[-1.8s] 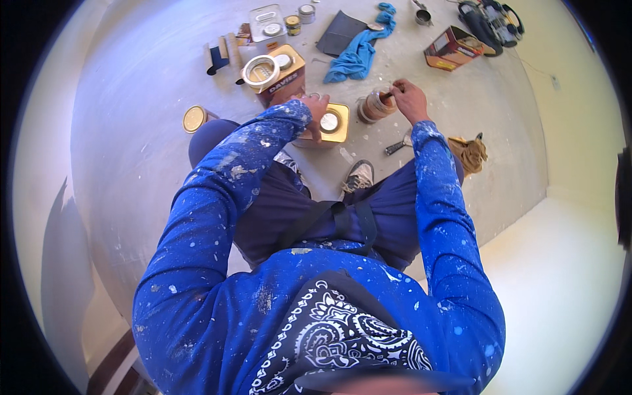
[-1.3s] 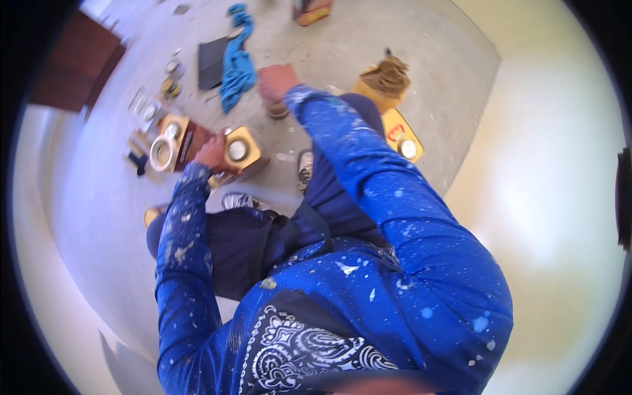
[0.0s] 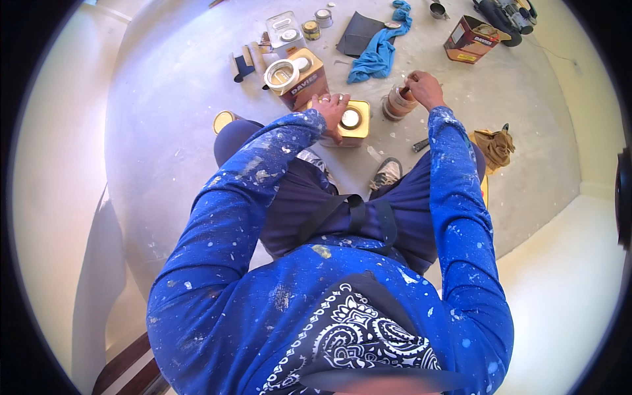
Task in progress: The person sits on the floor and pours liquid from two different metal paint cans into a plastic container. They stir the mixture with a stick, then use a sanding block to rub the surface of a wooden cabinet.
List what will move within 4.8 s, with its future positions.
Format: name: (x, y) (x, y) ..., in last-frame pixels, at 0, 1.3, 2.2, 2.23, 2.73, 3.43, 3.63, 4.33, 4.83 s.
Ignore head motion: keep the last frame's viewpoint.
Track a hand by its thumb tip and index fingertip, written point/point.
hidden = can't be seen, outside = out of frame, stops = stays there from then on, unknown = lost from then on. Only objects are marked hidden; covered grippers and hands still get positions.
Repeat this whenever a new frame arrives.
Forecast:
dark wooden stirring stick: (406, 90) (404, 92) (410, 81) (410, 84) (401, 96) (402, 104) (395, 98) (396, 102) (386, 102)
left hand: (337, 141)/(347, 95) (338, 150)/(347, 98) (337, 142)/(344, 91) (337, 143)/(344, 91) (339, 148)/(347, 98) (338, 151)/(347, 102) (341, 122)/(345, 101) (345, 126)/(343, 108) (347, 84)/(338, 50)
right hand: (410, 81)/(412, 79) (411, 88)/(414, 87) (403, 84)/(410, 81) (402, 83)/(409, 79) (409, 87)/(411, 86) (412, 91)/(416, 90) (410, 87)/(414, 84) (421, 88)/(427, 86) (360, 133)/(356, 95)

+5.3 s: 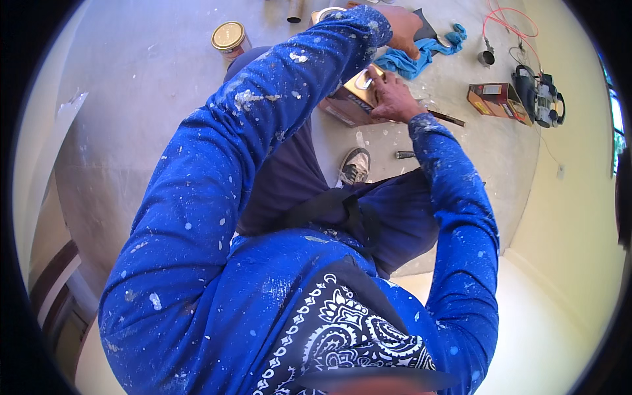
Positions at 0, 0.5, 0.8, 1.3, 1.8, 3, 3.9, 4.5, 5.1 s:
gold-topped maroon Davies can: (359, 98) (395, 129) (408, 132) (410, 181) (390, 204) (383, 220) stops
gold-topped maroon Davies can: (340, 33) (340, 33) (340, 33) (322, 23) (317, 19) (297, 16) (321, 37) (352, 84) (409, 135)
white round strainer: (331, 15) (322, 11) (317, 9) (308, 5) outside outside (310, 21) (345, 59) (417, 117)
maroon Davies can with red handle: (458, 219) (458, 219) (458, 219) (458, 219) (458, 219) (417, 218) (415, 230) stops
left hand: (414, 58)/(416, 25) (407, 52)/(399, 28) (379, 33)/(377, 5) (340, 7)/outside outside (295, 16)/outside outside outside outside
right hand: (375, 112)/(370, 66) (414, 144)/(413, 99) (424, 152)/(437, 132) (392, 192)/(410, 171) (381, 231)/(406, 207) (411, 244)/(440, 218) (334, 37)/(304, 3) (360, 83)/(346, 40) (406, 139)/(435, 108)

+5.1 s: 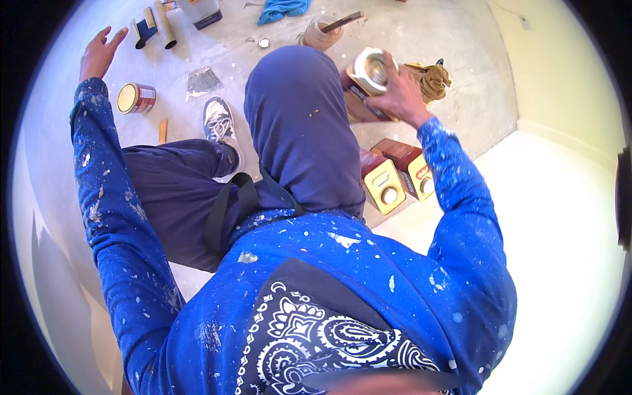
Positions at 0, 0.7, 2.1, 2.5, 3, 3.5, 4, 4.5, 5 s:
gold-topped maroon Davies can: (373, 94) (413, 141) (418, 133) stops
white round strainer: (374, 70) (421, 131) (425, 124) stops
silver lacquer thinner can: (201, 11) (201, 11) outside (221, 27) (238, 47) (228, 57) (241, 40) stops
round metal screw cap: outside outside hidden hidden (240, 51) (256, 50) outside (447, 133) (435, 168)
left hand: (126, 29)/(108, 28) (159, 28)/(123, 28) outside (231, 36)/(189, 19) (249, 54)/(213, 31) (229, 32)/(208, 13) (236, 23)/(215, 3) (205, 40)/(190, 27) (222, 26)/(209, 9)
right hand: (372, 100)/(388, 52) (418, 148)/(453, 117) (256, 73)/(259, 44) (268, 90)/(274, 64) (294, 76)/(297, 54) (252, 59)/(261, 45) (326, 1)/outside (439, 128)/(447, 131) (425, 168)/(433, 167)

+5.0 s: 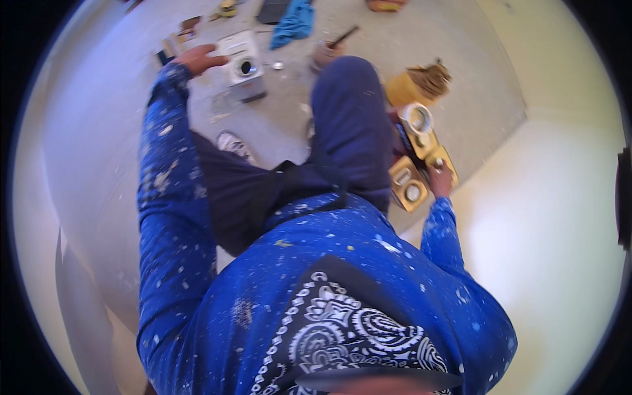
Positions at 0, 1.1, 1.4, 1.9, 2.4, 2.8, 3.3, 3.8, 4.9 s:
silver lacquer thinner can: (243, 65) (247, 54) (278, 50) (281, 48) (278, 43) (272, 44) (266, 44) (263, 44) (257, 45)
left hand: (227, 60)/(213, 46) (209, 72)/(249, 55) (239, 74)/(262, 36) (258, 52)/(287, 14) (271, 40)/(301, 11) (275, 41)/(300, 14) (282, 38)/(301, 14) stops
right hand: (429, 166)/(436, 164) (253, 111)/(257, 110) (254, 104)/(258, 108) (295, 81)/(290, 85) (281, 85)/(268, 92) (276, 87)/(262, 96) (264, 88)/(251, 101) (260, 88)/(246, 100) (255, 87)/(244, 96)

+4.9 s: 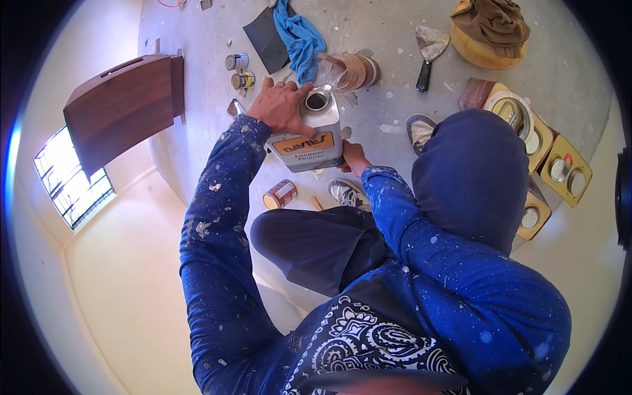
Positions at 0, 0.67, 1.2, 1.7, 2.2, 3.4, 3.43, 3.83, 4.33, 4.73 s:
dark wooden stirring stick: (332, 61) (332, 61) (332, 61) (349, 75) (361, 85) (373, 84) (378, 83) (371, 80) (373, 83) (369, 85)
silver lacquer thinner can: (306, 130) (306, 129) (327, 130) (338, 143) (351, 155) stops
left hand: (309, 137)/(306, 88) (309, 136)/(307, 88) (317, 157)/(308, 113) (337, 167)/(319, 129) (348, 166)/(328, 129) (321, 177)/(302, 153) (321, 177)/(303, 153) unknown
right hand: (342, 139)/(338, 152) (340, 140)/(335, 152) (366, 123)/(363, 129) (330, 79)/(342, 50) (365, 70)/(367, 63) (373, 66)/(378, 58) (376, 65)/(381, 56) (367, 64)/(369, 56) (370, 69)/(371, 59) (370, 71)/(374, 61)

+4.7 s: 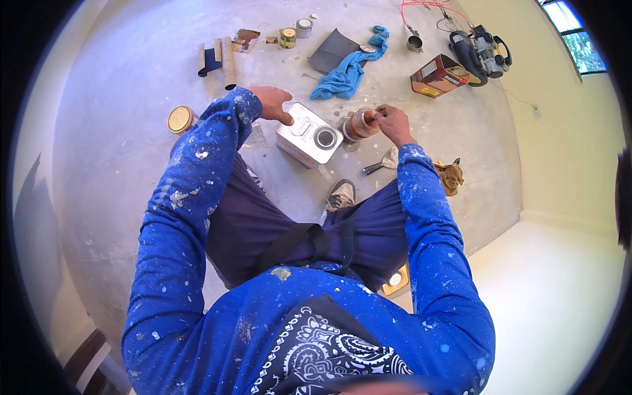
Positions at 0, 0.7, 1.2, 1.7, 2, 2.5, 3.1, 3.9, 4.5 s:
right hand: (378, 112)/(381, 112) (381, 114)/(386, 112) (386, 117)/(389, 115) (384, 116)/(388, 115) (380, 113)/(383, 111) (374, 111)/(375, 110) (373, 105)/(375, 104) (379, 109)/(381, 107) (387, 98)/(391, 102)

